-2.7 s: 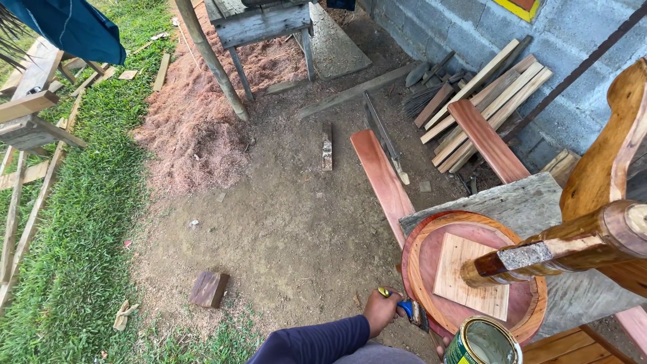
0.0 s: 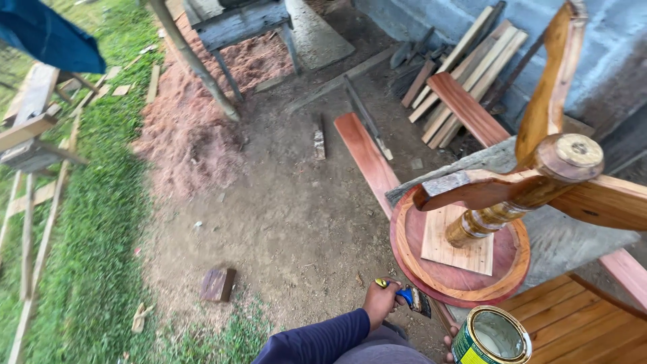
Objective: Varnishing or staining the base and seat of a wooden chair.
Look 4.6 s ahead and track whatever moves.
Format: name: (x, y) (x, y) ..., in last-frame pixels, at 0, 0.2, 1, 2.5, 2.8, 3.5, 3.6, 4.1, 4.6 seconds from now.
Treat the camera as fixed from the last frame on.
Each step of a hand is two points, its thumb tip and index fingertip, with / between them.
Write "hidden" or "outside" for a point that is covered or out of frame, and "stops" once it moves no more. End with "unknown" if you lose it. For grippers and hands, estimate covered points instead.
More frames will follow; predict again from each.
paintbrush with blue and yellow handle: (406, 295) (424, 304) outside outside outside outside outside outside outside
left hand: (399, 283)/(402, 287) (417, 293)/(423, 299) outside outside outside outside outside outside outside

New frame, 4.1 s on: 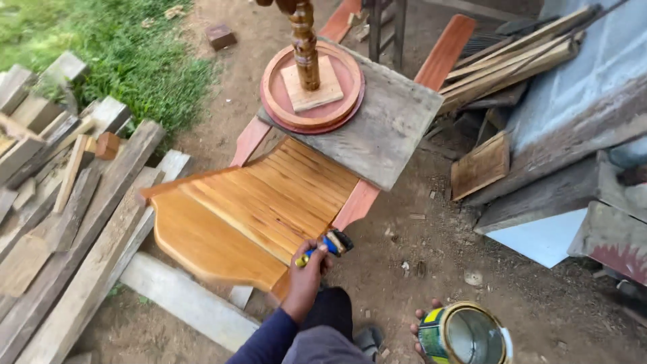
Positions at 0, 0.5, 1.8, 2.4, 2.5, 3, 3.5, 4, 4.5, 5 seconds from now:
paintbrush with blue and yellow handle: (326, 248) (333, 205) (357, 115) (357, 81) (357, 83) (322, 101) (355, 88) (335, 102) (351, 89) (338, 100)
open green and yellow varnish can: (465, 337) (464, 273) (452, 59) (493, 48) (490, 47) (446, 55) (453, 60) (446, 56) (443, 62) (443, 61)
left hand: (323, 244)/(325, 246) (333, 203)/(335, 203) (356, 113)/(355, 113) (355, 78)/(356, 77) (353, 81)/(355, 82) (324, 96)/(320, 101) (359, 86)/(354, 90) (333, 98)/(331, 102) (355, 87)/(349, 89) (337, 97)/(334, 101)
right hand: (473, 318)/(434, 297) (481, 262)/(432, 248) (448, 46)/(423, 64) (505, 31)/(465, 49) (505, 31)/(464, 47) (463, 39)/(432, 52) (470, 46)/(438, 58) (464, 40)/(432, 53) (460, 47)/(430, 58) (460, 45)/(430, 59)

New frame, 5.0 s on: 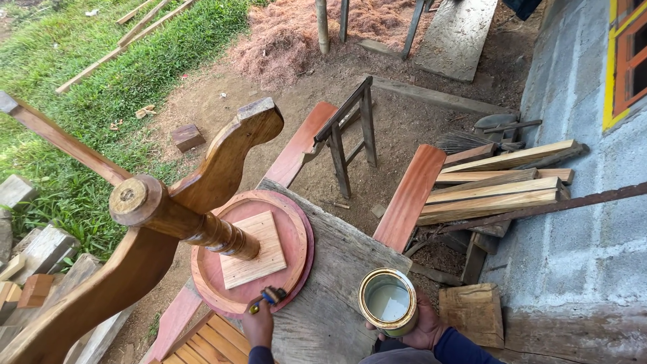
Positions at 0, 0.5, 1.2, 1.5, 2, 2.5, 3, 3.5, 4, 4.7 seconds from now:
paintbrush with blue and yellow handle: (267, 297) (271, 301) (243, 298) (270, 294) (258, 302) (288, 290) (243, 303) (267, 296) (190, 267) (191, 255)
open green and yellow varnish can: (388, 301) (388, 299) (402, 286) (398, 281) (395, 288) (395, 289) (397, 288) (392, 288) (395, 289) (395, 293)
left hand: (264, 298)/(263, 296) (277, 300)/(265, 290) (249, 297)/(246, 299) (280, 296)/(270, 289) (254, 303)/(253, 299) (293, 290)/(283, 286) (239, 301)/(238, 298) (261, 296)/(262, 293) (214, 280)/(197, 270) (222, 270)/(202, 254)
right hand: (409, 282)/(371, 290) (409, 282)/(371, 289) (405, 269)/(372, 281) (404, 263)/(368, 278) (403, 274)/(371, 284) (407, 272)/(370, 282) (409, 273)/(370, 280) (394, 265)/(364, 287) stops

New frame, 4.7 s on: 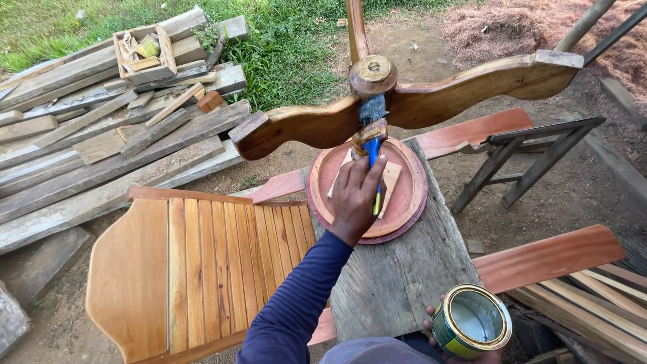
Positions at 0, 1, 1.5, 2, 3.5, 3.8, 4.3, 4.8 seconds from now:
paintbrush with blue and yellow handle: (373, 151) (369, 165) (372, 223) (354, 223) (335, 225) (316, 206) (324, 218) (311, 200)
open green and yellow varnish can: (471, 321) (472, 325) (482, 323) (481, 325) (479, 304) (480, 290) (463, 268) (464, 285)
left hand: (381, 179)/(384, 156) (370, 188)/(377, 168) (374, 225)/(375, 217) (359, 223)/(356, 218) (330, 223)/(334, 219) (318, 212)/(321, 204) (328, 223)/(328, 218) (317, 204)/(318, 199)
right hand: (493, 303)/(443, 297) (491, 312)/(444, 297) (499, 313)/(450, 296) (500, 315)/(452, 297) (491, 291)/(446, 284) (490, 275)/(447, 275) (472, 255)/(433, 258) (472, 270)/(432, 270)

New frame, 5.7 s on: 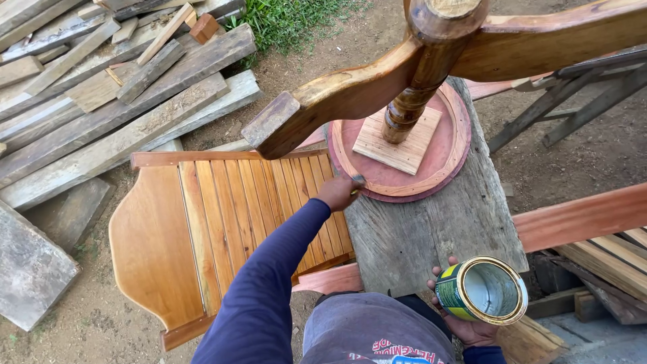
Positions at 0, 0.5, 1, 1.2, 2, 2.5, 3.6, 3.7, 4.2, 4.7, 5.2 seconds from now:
paintbrush with blue and yellow handle: (357, 185) (354, 175) (344, 153) (353, 173) (353, 130) (411, 166) (420, 197) (429, 189) (358, 195) (405, 203) (376, 198)
open green and yellow varnish can: (483, 291) (497, 283) (506, 278) (509, 276) (513, 273) (509, 269) (502, 266) stops
left hand: (359, 194)/(362, 189) (352, 173)/(355, 170) (347, 165)/(350, 157) (356, 180)/(358, 173) (355, 131)/(354, 127) (412, 168)/(412, 163) (424, 202)/(418, 193) (428, 194)/(424, 187) (359, 197)/(356, 192) (412, 210)/(407, 203) (374, 197)/(373, 193)
right hand: (495, 278)/(451, 260) (514, 272)/(464, 256) (528, 267)/(474, 254) (532, 266)/(477, 252) (529, 262)/(481, 251) (525, 253)/(475, 244) (520, 254)/(473, 245) (521, 256)/(474, 246) (521, 252)/(474, 246) (519, 252)/(472, 246) (524, 254)/(477, 246)

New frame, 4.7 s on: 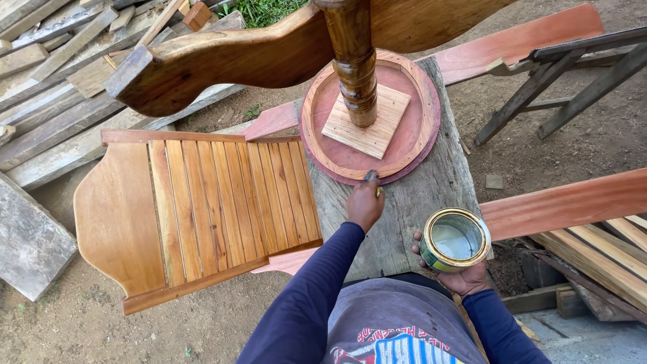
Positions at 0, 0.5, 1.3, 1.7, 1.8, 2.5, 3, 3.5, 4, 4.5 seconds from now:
paintbrush with blue and yellow handle: (374, 183) (347, 179) (390, 171) (364, 173) (376, 171) (326, 173) (394, 180) (362, 178) (322, 192) (271, 236)
open green and yellow varnish can: (455, 241) (459, 242) (467, 244) (463, 242) (464, 242) (467, 243) (464, 245) (455, 245) (453, 242) (426, 270)
left hand: (381, 190)/(377, 183) (344, 177)/(344, 173) (392, 172)/(391, 167) (366, 172)/(365, 168) (373, 170)/(373, 166) (331, 174)/(329, 170) (397, 184)/(395, 178) (362, 178)/(360, 174) (326, 194)/(323, 190) (254, 237)/(259, 230)
right hand: (475, 229)/(432, 223) (480, 231)/(437, 224) (487, 235)/(444, 225) (489, 233)/(443, 223) (488, 232)/(442, 222) (495, 235)/(447, 223) (490, 235)/(442, 226) (477, 233)/(433, 228) (475, 232)/(431, 226) (453, 263)/(406, 250)

